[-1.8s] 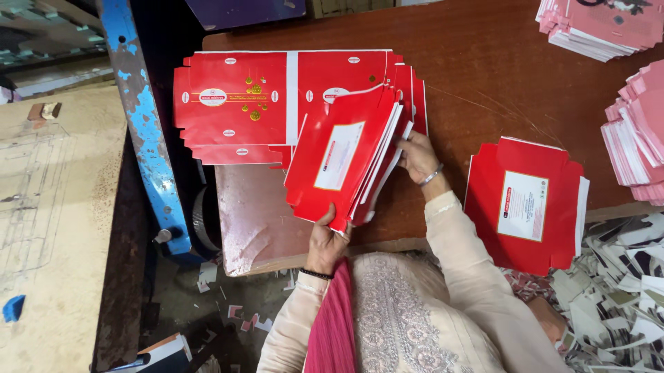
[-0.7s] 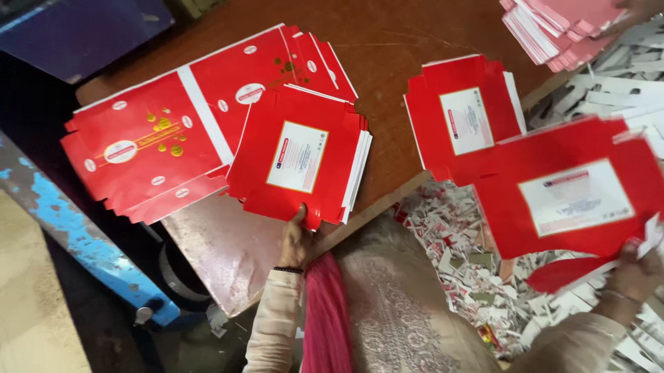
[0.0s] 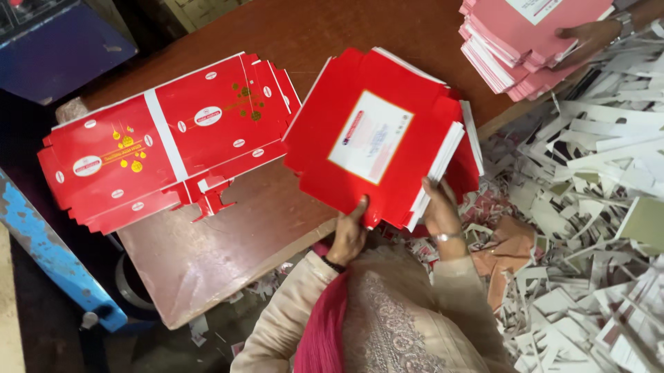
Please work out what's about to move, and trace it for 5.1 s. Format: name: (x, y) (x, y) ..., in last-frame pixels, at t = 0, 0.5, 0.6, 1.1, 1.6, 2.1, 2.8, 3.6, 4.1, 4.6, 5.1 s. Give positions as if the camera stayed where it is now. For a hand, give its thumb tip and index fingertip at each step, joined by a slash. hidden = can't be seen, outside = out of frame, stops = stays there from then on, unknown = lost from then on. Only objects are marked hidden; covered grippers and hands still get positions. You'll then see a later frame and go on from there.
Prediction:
stack of red box blanks with white label: (370, 138) (417, 149) (417, 147) (420, 131) (423, 113) stops
stack of red box blanks with gold ornaments: (107, 164) (107, 164) (107, 164) (107, 164) (107, 164) (77, 157) (105, 203) (150, 267) (160, 279) (163, 275) (204, 217)
stack of red box blanks with gold ornaments: (226, 114) (226, 114) (226, 114) (226, 114) (226, 114) (205, 107) (196, 125) (240, 183) (243, 190) (289, 150) (304, 54)
red offcut with long white strips: (207, 197) (207, 197) (207, 197) (207, 197) (207, 197) (205, 191) (212, 209) (251, 254) (258, 261) (212, 197) hidden
left hand: (363, 195)/(364, 187) (365, 179)/(357, 167) (371, 175)/(364, 164) (364, 173)/(355, 166) (159, 228)/(149, 233) (86, 214)/(90, 211) (125, 252)/(118, 250) (158, 245)/(103, 231) (172, 245)/(165, 243) (135, 275)/(134, 271) (170, 227)/(177, 230)
right hand: (426, 183)/(425, 165) (470, 146)/(467, 132) (475, 142)/(480, 132) (467, 132)/(466, 125) (324, 107)/(333, 85) (189, 106)/(177, 66) (178, 145)/(144, 119) (207, 189)/(204, 188) (232, 177)/(231, 171) (274, 101)/(262, 104) (315, 31)/(332, 28)

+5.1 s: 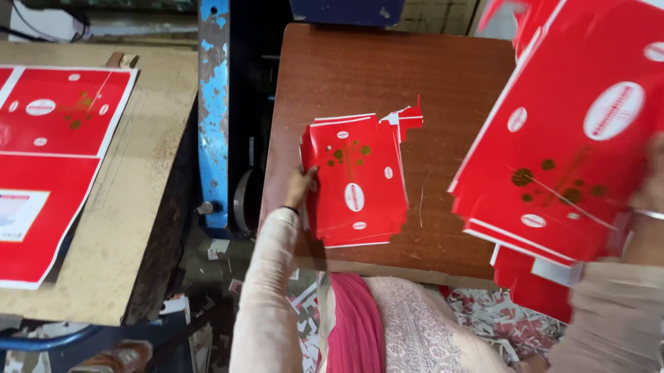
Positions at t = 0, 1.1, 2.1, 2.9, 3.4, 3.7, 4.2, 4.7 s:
stack of red box blanks with gold ornaments: (355, 184) (378, 190) (316, 218) (255, 266) (225, 243) (427, 177) (610, 252) (585, 228)
red offcut with long white strips: hidden (346, 114) (378, 146) (420, 223) stops
left hand: (315, 164)/(314, 169) (347, 177)/(338, 164) (273, 231)/(274, 228) (204, 285)/(205, 283) (166, 259)/(158, 241) (357, 161)/(353, 135) (560, 219)/(549, 203) (544, 224)/(530, 189)
right hand: (620, 131)/(632, 137) (378, 135)/(407, 72) (587, 59)/(617, 39) (400, 121)/(397, 88) (388, 192)/(377, 179) (563, 354)/(579, 322) outside/(621, 321) (569, 274)/(575, 272)

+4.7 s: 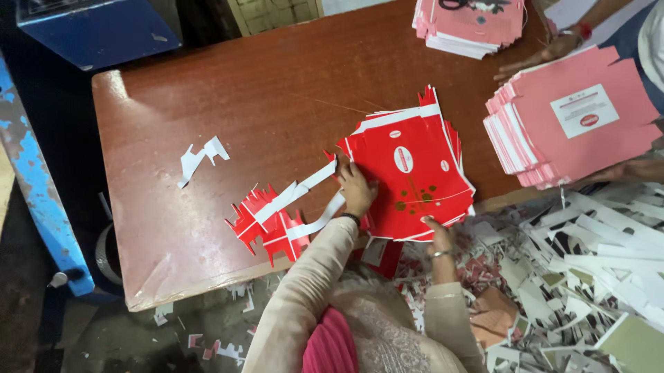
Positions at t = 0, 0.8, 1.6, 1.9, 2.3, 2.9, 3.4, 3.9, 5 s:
stack of red box blanks with gold ornaments: (410, 176) (571, 330) outside hidden hidden hidden hidden hidden hidden
left hand: (379, 187)/(353, 162) (278, 172)/(257, 146) outside outside outside outside outside outside outside
right hand: (423, 220)/(432, 214) outside outside unknown

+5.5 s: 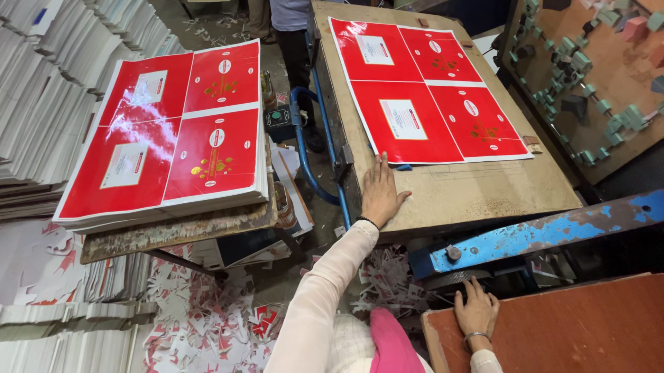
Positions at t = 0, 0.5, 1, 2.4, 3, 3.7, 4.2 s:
large red printed sheet with four panels: (425, 84) (425, 84) (425, 84) hidden hidden (449, 38) (599, 32)
left hand: (410, 194)/(386, 163) (402, 177)/(375, 152) (395, 174)/(364, 157) (487, 194)/(475, 162) (442, 224)/(444, 222) (476, 253)/(474, 249) (453, 209)/(487, 238)
right hand: (457, 289)/(464, 275) (468, 288)/(475, 276) (463, 291)/(487, 278) (448, 291)/(449, 295) (652, 183)/(649, 189) (439, 82)/(438, 80) (628, 49)/(627, 34)

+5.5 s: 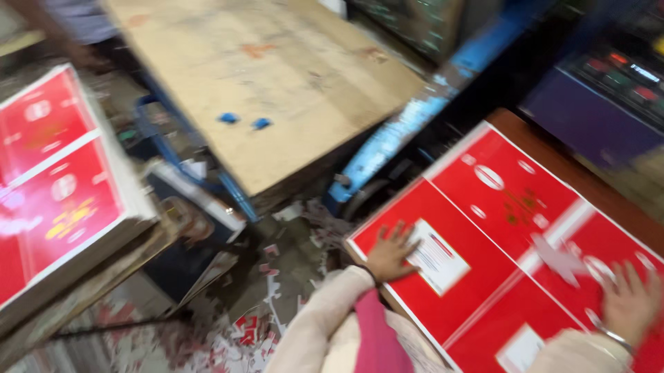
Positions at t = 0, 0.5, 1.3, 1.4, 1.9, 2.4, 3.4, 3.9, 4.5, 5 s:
left hand: (420, 269)/(421, 238) (422, 270)/(420, 239) (424, 268)/(422, 238) (425, 266)/(423, 236) (424, 268)/(423, 238) (437, 265)/(433, 230) (511, 259)/(517, 229) (515, 259)/(522, 230) stops
right hand: (657, 269)/(648, 252) (507, 251)/(531, 239) (516, 255)/(534, 247) (519, 248)/(532, 244) (505, 264)/(522, 257) (510, 261)/(530, 247) (582, 203)/(593, 199) (599, 196)/(603, 201) (599, 227)/(604, 219) (606, 214)/(605, 215)

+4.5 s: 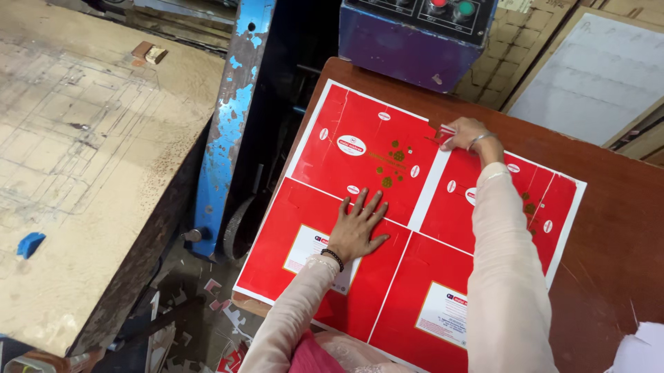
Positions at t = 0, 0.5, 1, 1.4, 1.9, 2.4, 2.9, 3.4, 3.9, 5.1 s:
left hand: (388, 236)/(385, 202) (387, 235)/(384, 203) (388, 234)/(385, 203) (388, 235)/(385, 204) (389, 237)/(386, 206) (388, 237)/(385, 205) (384, 237)/(382, 206) (272, 258)/(255, 238) (239, 292)/(244, 286) (249, 255)/(243, 253)
right hand: (445, 149)/(446, 138) (445, 134)/(446, 133) (452, 146)/(450, 141) (452, 174)/(450, 160) (452, 171)/(447, 164) (452, 168)/(448, 150) (410, 247)/(423, 220) (388, 260)/(397, 237) (381, 257)/(399, 236) (277, 301)/(278, 273)

